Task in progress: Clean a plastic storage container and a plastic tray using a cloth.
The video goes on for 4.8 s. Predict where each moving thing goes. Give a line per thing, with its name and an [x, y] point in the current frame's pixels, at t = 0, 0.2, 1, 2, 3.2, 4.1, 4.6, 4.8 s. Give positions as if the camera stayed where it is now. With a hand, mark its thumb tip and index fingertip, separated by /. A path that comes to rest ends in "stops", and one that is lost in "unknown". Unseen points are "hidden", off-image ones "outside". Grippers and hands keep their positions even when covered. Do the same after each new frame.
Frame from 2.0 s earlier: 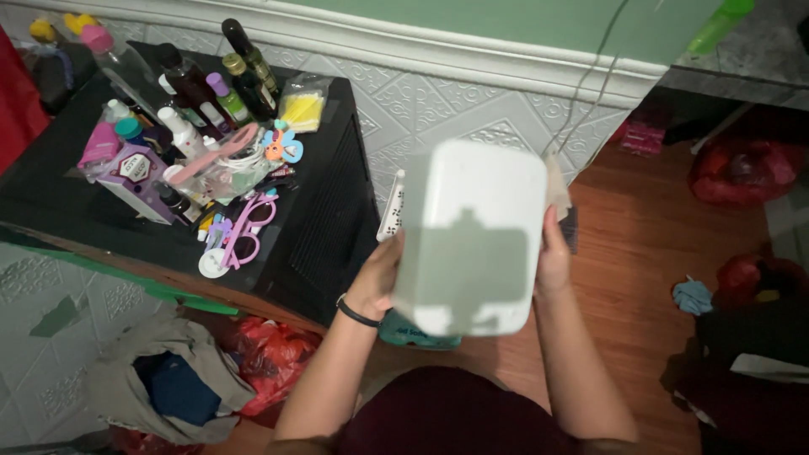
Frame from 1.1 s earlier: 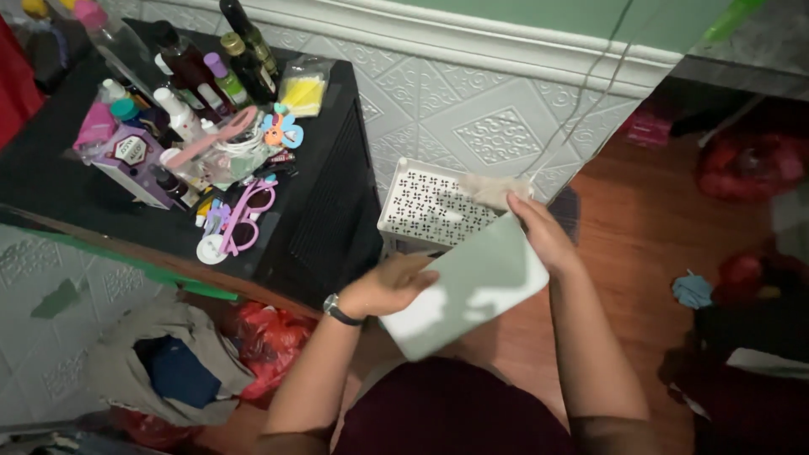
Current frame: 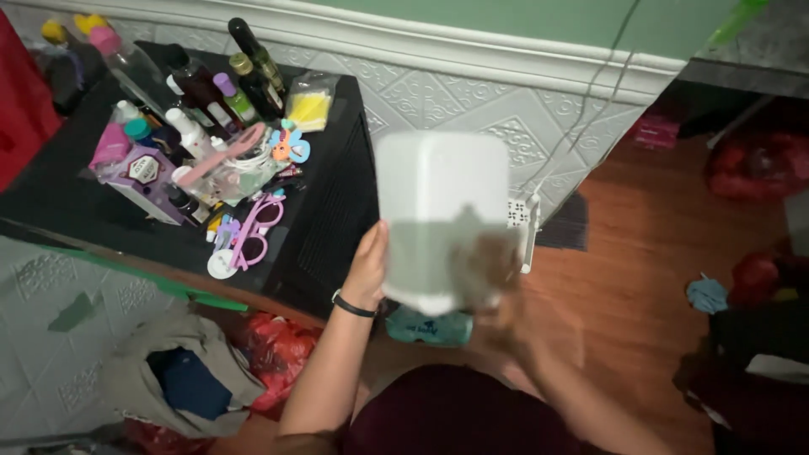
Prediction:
white plastic storage container: [442, 220] [456, 245] [475, 209] [482, 243] [490, 264] [509, 255] [491, 255] [511, 259]
beige cleaning cloth: [487, 263] [523, 213] [479, 251] [583, 223] [526, 239] [455, 269] [517, 257] [507, 231]
left hand: [380, 224]/[405, 216] [407, 243]/[427, 237] [433, 234]/[442, 242] [411, 260]/[381, 216] [452, 285]/[417, 230] [453, 272]/[429, 217] [421, 263]/[411, 211] [443, 268]/[424, 216]
right hand: [451, 303]/[456, 256] [510, 228]/[508, 191] [454, 275]/[451, 242] [557, 231]/[551, 223] [561, 212]/[535, 200] [448, 285]/[442, 274] [520, 265]/[520, 263] [493, 259]/[500, 227]

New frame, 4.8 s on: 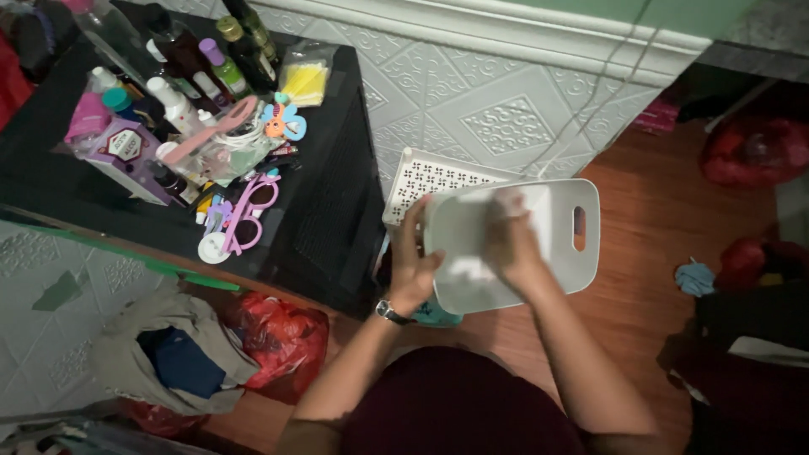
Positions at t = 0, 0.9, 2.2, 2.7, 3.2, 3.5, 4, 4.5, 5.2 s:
white plastic storage container: [511, 245] [489, 234] [473, 237] [480, 254] [508, 255] [505, 255] [499, 252] [500, 249] [438, 248]
beige cleaning cloth: [506, 215] [470, 245] [495, 262] [532, 228] [457, 283] [466, 250] [541, 234] [456, 250] [524, 281]
left hand: [441, 253]/[422, 198] [429, 246]/[407, 188] [405, 242]/[392, 192] [418, 250]/[413, 198] [452, 255]/[429, 207] [457, 262]/[432, 213] [455, 272]/[430, 221] [452, 270]/[429, 208] [369, 278]/[340, 221]
right hand: [490, 243]/[498, 210] [480, 281]/[449, 253] [493, 280]/[489, 282] [529, 261]/[516, 239] [452, 284]/[442, 276] [471, 233]/[459, 236] [566, 210]/[548, 196] [448, 256]/[434, 248] [544, 268]/[530, 268]

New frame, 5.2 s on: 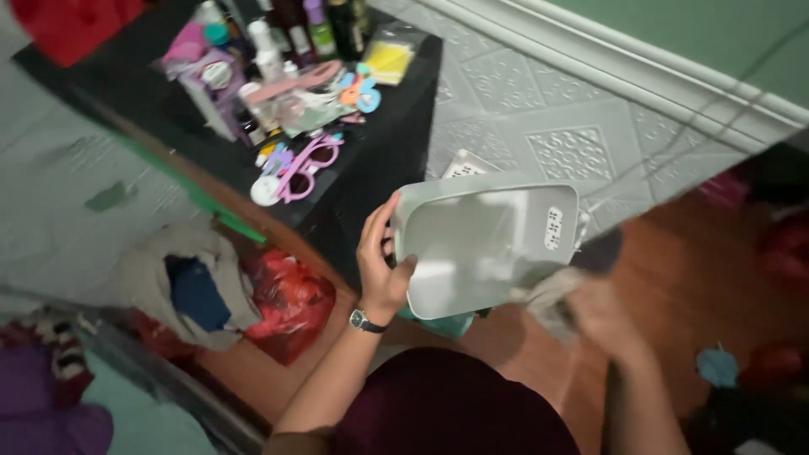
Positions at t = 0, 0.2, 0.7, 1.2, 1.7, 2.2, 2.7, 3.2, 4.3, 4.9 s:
white plastic storage container: [485, 246] [466, 245] [450, 247] [477, 244] [462, 243] [477, 239] [519, 236] [501, 270] [460, 275] [423, 272]
beige cleaning cloth: [551, 301] [664, 228] [567, 215] [531, 311] [521, 273] [498, 230] [569, 289] [581, 251] [499, 254] [468, 280]
left hand: [409, 259]/[395, 197] [382, 266]/[360, 207] [352, 293]/[347, 248] [394, 245]/[374, 213] [481, 241]/[498, 248] [474, 255]/[486, 259] [416, 213]/[449, 229] [427, 238]/[456, 252] [413, 265]/[430, 274] [349, 266]/[382, 275]
right hand: [575, 293]/[559, 289] [688, 239]/[679, 220] [571, 228]/[535, 203] [564, 265]/[543, 244] [478, 315]/[525, 263] [477, 267]/[469, 247] [533, 296]/[544, 260] [589, 220]/[559, 214] [483, 289]/[491, 259] [503, 263]/[502, 230]

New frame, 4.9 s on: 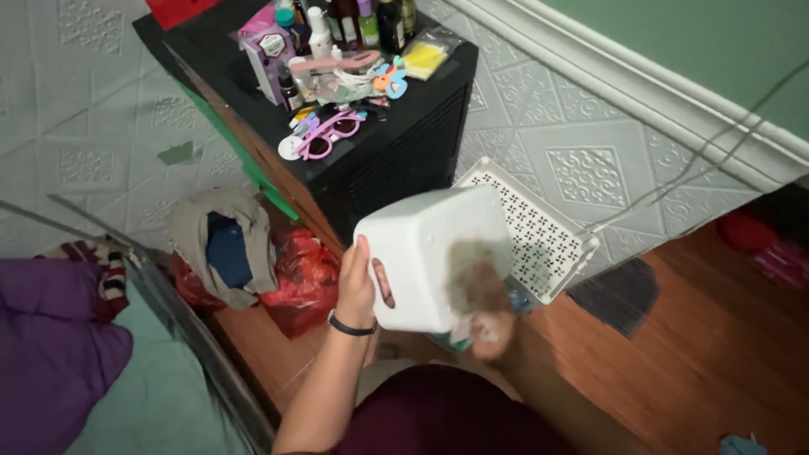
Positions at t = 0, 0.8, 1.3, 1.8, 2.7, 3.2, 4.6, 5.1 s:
white plastic storage container: [430, 258] [225, 246] [46, 54] outside outside outside outside outside
beige cleaning cloth: [470, 276] [373, 276] [347, 184] [286, 159] [251, 156] [256, 154] [500, 288] [537, 285]
left hand: [362, 234]/[390, 252] [275, 296]/[261, 289] [154, 127]/[153, 113] [121, 56]/[124, 42] [153, 72]/[162, 59] [139, 52]/[154, 45] [422, 217]/[443, 243] [542, 269]/[553, 272]
right hand: [508, 267]/[515, 235] [393, 289]/[372, 271] [390, 173]/[359, 159] [335, 146]/[307, 146] [288, 137]/[267, 142] [290, 126]/[272, 127] [585, 275]/[564, 276] [566, 292]/[568, 282]

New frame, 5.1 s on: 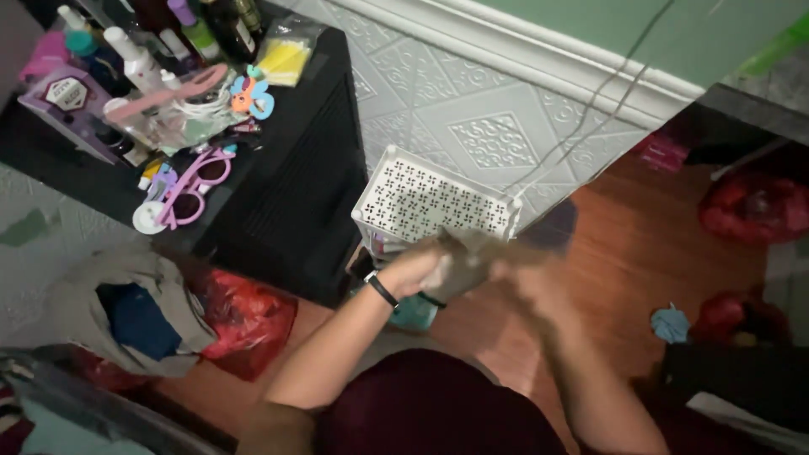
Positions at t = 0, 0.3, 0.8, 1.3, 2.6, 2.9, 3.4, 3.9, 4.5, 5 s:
beige cleaning cloth: [460, 263] [459, 259] [492, 241] [423, 190] [497, 222] [413, 195] [498, 234] [394, 211] [406, 208] [455, 243]
left hand: [459, 247]/[474, 243] [472, 235]/[494, 245] [380, 172]/[378, 159] [387, 191]/[392, 181] [383, 182]/[388, 175] [380, 180]/[386, 172] [386, 179]/[392, 174] [385, 182]/[390, 175] [385, 188]/[391, 182] [384, 181]/[389, 175]
right hand: [485, 262]/[485, 251] [499, 262]/[522, 258] [505, 234]/[493, 233] [399, 183]/[426, 168] [473, 237]/[484, 224] [392, 214]/[394, 201] [482, 243]/[501, 224] [395, 229]/[390, 216] [382, 223]/[389, 198] [458, 251]/[443, 242]

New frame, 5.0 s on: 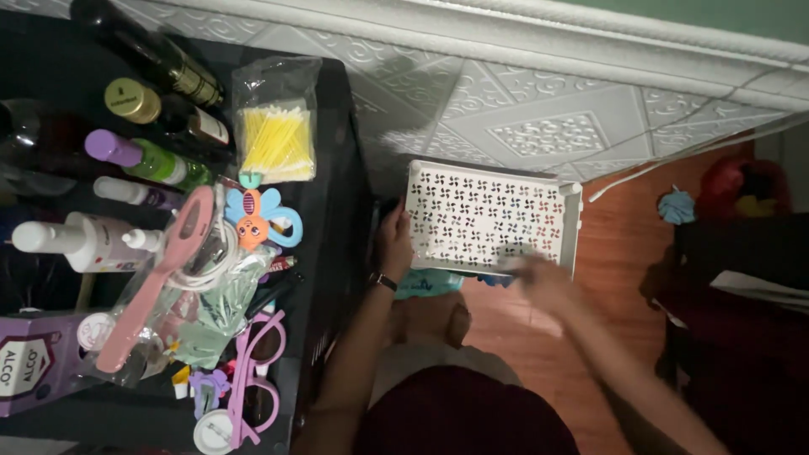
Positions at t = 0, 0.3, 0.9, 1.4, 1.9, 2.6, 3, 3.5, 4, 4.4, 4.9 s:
beige cleaning cloth: [516, 264] [462, 259] [433, 210] [480, 234] [527, 232] [522, 184] [424, 184] [435, 255] [594, 293] [446, 286] [510, 285]
left hand: [407, 212]/[406, 198] [405, 210]/[408, 198] [389, 216]/[405, 201] [403, 213]/[399, 202] [397, 210]/[395, 201] [410, 213]/[407, 205] [396, 213]/[403, 206] [398, 207]/[398, 205] [407, 203]/[403, 198] stops
right hand: [525, 275]/[500, 264] [460, 266]/[458, 260] [411, 218]/[414, 196] [492, 226]/[495, 230] [532, 256]/[528, 229] [500, 174]/[526, 179] [409, 199]/[407, 196] [477, 274]/[451, 259] [617, 305]/[621, 297] [420, 273]/[419, 270] [550, 281]/[538, 267]

